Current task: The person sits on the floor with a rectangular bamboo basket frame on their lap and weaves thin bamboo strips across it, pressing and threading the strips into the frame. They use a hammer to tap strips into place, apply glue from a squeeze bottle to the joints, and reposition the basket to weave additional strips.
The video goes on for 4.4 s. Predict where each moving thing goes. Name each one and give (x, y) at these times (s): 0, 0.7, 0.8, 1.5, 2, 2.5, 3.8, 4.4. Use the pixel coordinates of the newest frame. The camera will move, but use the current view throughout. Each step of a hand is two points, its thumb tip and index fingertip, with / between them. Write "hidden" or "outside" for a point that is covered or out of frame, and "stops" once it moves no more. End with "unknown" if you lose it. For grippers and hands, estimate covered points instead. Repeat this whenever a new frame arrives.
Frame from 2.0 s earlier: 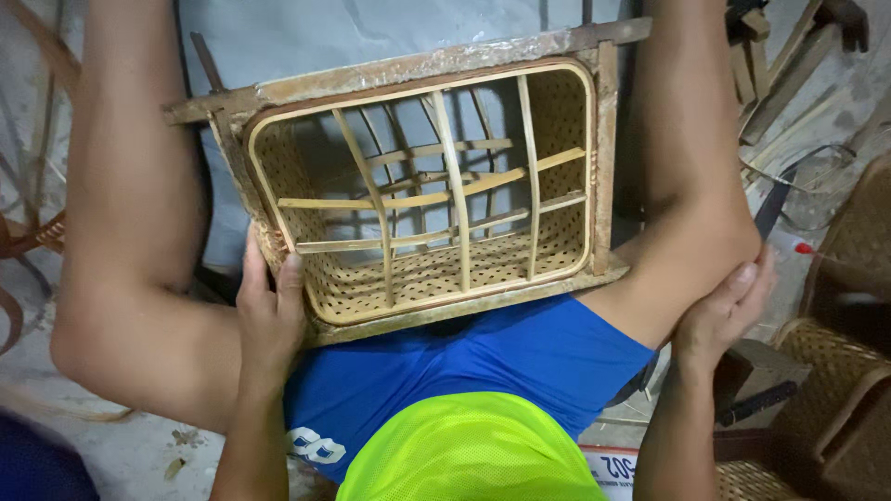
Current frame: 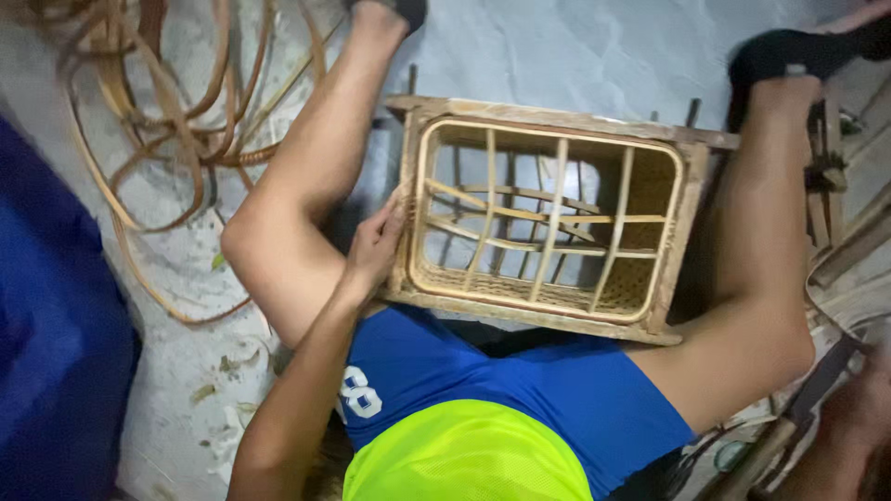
bamboo basket in wooden mold, dark-trimmed rim: (540, 220) (504, 199) stops
glue squeeze bottle with red nozzle: hidden (506, 207) (496, 208) (488, 205) (493, 169) (493, 152) (494, 122) (517, 99)
left hand: (399, 215)/(400, 196) (338, 192)/(365, 174) (335, 192)/(365, 175) (334, 192)/(364, 175) (338, 194)/(369, 182) (335, 195)/(366, 185) (333, 205)/(361, 195) (333, 207)/(361, 198)
right hand: (847, 334)/(889, 333) (508, 212)/(510, 195) (494, 211)/(499, 195) (483, 210)/(491, 187) (482, 179)/(492, 150) (480, 158)/(491, 133) (484, 124)/(501, 100) (504, 97)/(521, 78)

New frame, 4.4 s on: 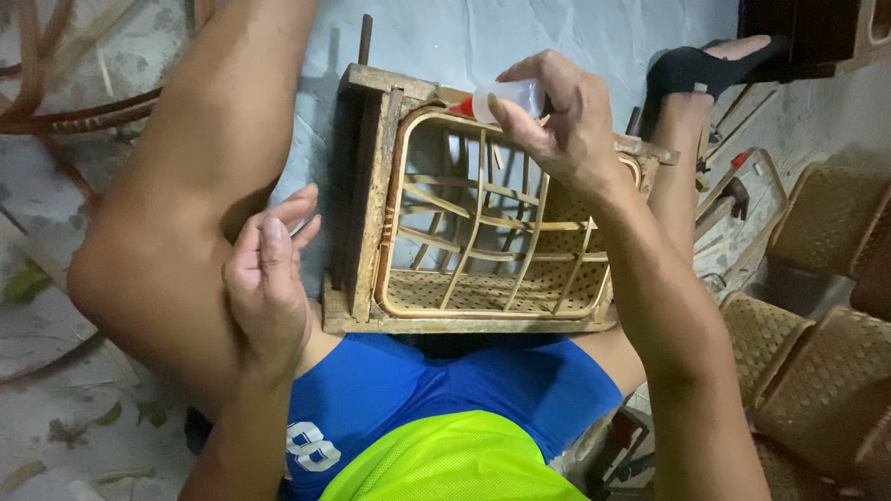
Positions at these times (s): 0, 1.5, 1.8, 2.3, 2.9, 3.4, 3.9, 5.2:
glue squeeze bottle with red nozzle: (501, 103) (540, 154) (576, 169) (597, 179) (633, 195) (651, 207) (655, 232) (618, 288)
left hand: (272, 224)/(303, 205) (270, 226)/(301, 214) (271, 227)/(304, 215) (265, 229)/(295, 218) (258, 234)/(289, 222) (248, 242)/(281, 229) (222, 245)/(259, 228) (222, 244)/(257, 235)
right hand: (491, 101)/(507, 80) (535, 158)/(558, 142) (571, 166)/(595, 155) (591, 175)/(615, 173) (632, 182)/(648, 183) (647, 202)/(663, 196) (658, 230)/(664, 226) (610, 286)/(634, 285)

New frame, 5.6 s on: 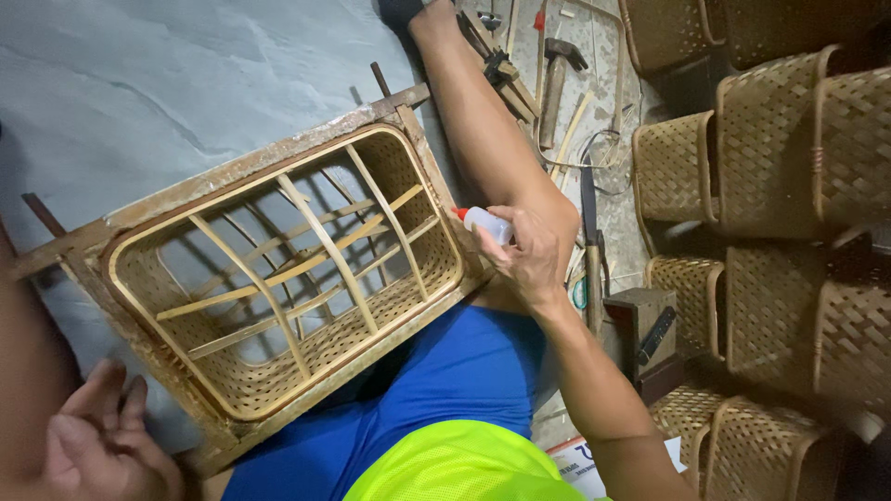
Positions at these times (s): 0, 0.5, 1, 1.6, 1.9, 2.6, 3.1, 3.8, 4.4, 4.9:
glue squeeze bottle with red nozzle: (484, 225) (495, 251) (503, 265) (397, 332) (384, 335) (377, 342) (406, 329) (438, 314) (472, 301) (501, 288)
left hand: (61, 434)/(108, 391) (66, 436)/(106, 401) (61, 446)/(103, 409) (72, 396)/(110, 358) (70, 395)/(108, 359) (68, 396)/(109, 360) (62, 406)/(101, 369) (55, 423)/(101, 382) (66, 435)/(103, 390) (93, 432)/(107, 387)
right hand: (479, 229)/(495, 211) (488, 251)/(502, 237) (498, 265)/(514, 258) (403, 337)/(398, 315) (385, 344)/(383, 320) (377, 352)/(379, 327) (404, 339)/(413, 310) (433, 323)/(446, 295) (468, 306)/(476, 281) (496, 289)/(510, 275)

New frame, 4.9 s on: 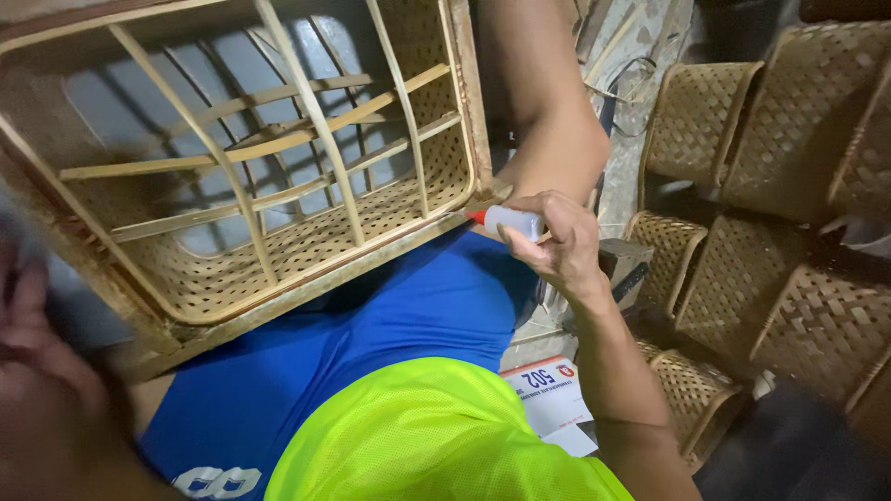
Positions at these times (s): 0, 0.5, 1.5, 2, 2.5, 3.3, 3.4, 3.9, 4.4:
bamboo basket in wooden mold, dark-trimmed rim: (258, 146) (258, 146) (347, 212) outside hidden hidden hidden hidden hidden
glue squeeze bottle with red nozzle: (508, 224) (538, 209) (592, 163) (605, 184) (605, 202) (605, 199) (605, 198) (595, 193) (603, 183)
left hand: outside outside/(5, 276) (335, 245)/(321, 200) outside outside outside outside outside outside
right hand: (502, 223)/(522, 211) (538, 212)/(548, 199) (580, 172)/(586, 162) (609, 170)/(616, 177) (610, 186)/(629, 191) (600, 190)/(614, 196) (601, 187)/(617, 195) (593, 184)/(603, 194) (600, 173)/(608, 178)

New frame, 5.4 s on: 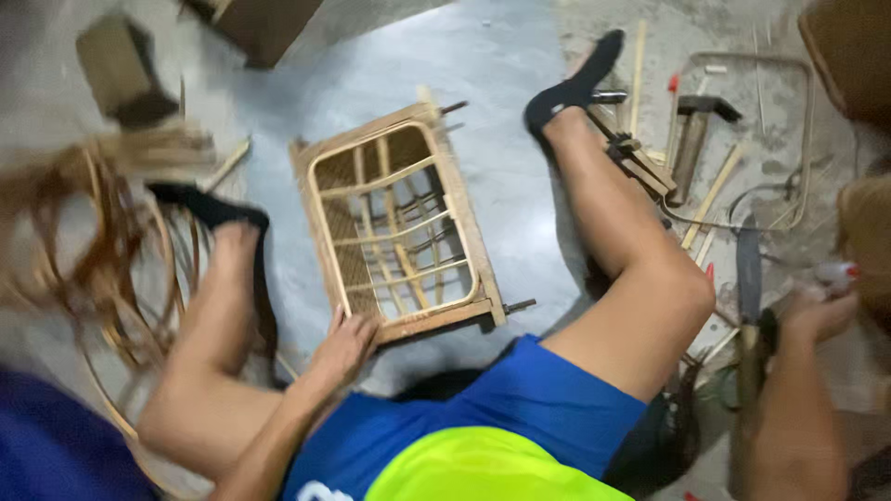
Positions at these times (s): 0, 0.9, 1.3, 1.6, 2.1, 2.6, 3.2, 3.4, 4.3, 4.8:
bamboo basket in wooden mold, pale rim: (393, 225) (412, 222) (412, 230) (413, 230) (413, 231) (401, 249) (406, 259) (409, 259) (424, 240) (392, 233)
glue squeeze bottle with red nozzle: (835, 276) (855, 284) stops
bunch of flat bamboo bracing strips: (390, 223) (365, 226) (363, 213) (389, 192) (367, 233) (692, 83) (655, 85) (662, 122) stops
pair of long bamboo strips: (398, 250) hidden hidden (407, 250) (411, 213) (427, 251) (430, 245) (430, 243) (421, 218) outside
bunch of short thin bamboo strips: (411, 244) (370, 241) (372, 247) (374, 245) (391, 236) (409, 251) (406, 255) (402, 254) (395, 253) (413, 257)
left hand: (373, 342)/(373, 319) (354, 283)/(348, 266) (353, 291)/(347, 274) (357, 294)/(349, 279) (359, 298)/(352, 282) (347, 297)/(345, 277) (350, 316)/(345, 297) (378, 321)/(344, 295) (390, 317)/(361, 291) (373, 301)/(346, 272)
right hand: (860, 273)/(842, 266) (428, 255)/(426, 232) (421, 220)/(412, 194) (431, 224)/(438, 224) (397, 257)/(396, 246) (658, 143)/(668, 140) (648, 108)/(668, 103) (468, 223)/(468, 217) (409, 224)/(422, 241) (703, 251)/(688, 237)

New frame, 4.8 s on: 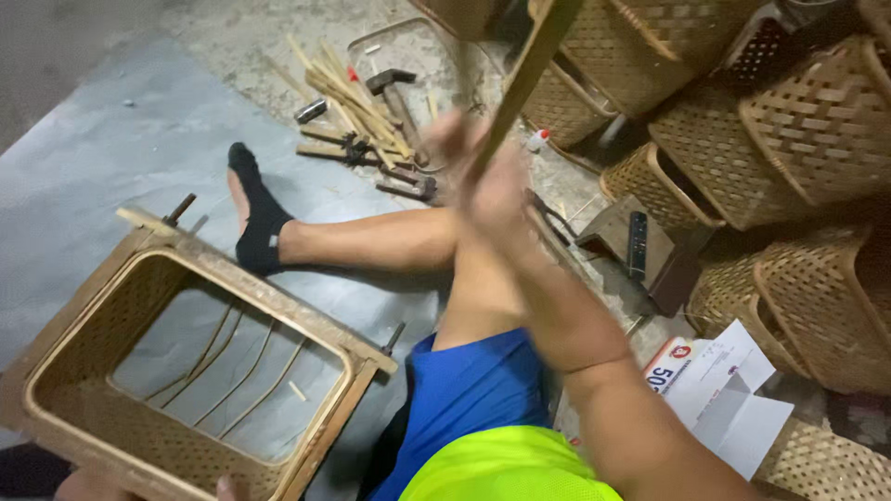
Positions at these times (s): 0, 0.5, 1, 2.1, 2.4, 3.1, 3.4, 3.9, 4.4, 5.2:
bamboo basket in wooden mold, pale rim: (188, 365) (208, 378) (219, 355) (213, 352) (188, 392) (206, 368) (195, 339) (158, 302) (144, 309) (163, 321)
bunch of short thin bamboo strips: (234, 365) (233, 366) (207, 354) (198, 257) (545, 140) (308, 62) (291, 49) (305, 68) (305, 68) hidden
left hand: (231, 442)/(171, 448) (241, 480)/(179, 476) (263, 456)/(181, 468) (255, 457)/(175, 475) (302, 386)/(297, 393) (237, 414)/(236, 422) (95, 431)/(127, 427) outside/(17, 409) outside outside/(63, 416)
right hand: (438, 169)/(423, 167) (453, 161)/(469, 138) (201, 386)/(205, 356) (229, 276)/(233, 274) (534, 144)/(550, 134) (288, 96)/(290, 92) (279, 100)/(269, 83) (257, 206)/(243, 193) (282, 201)/(272, 188) (218, 209)/(209, 197)

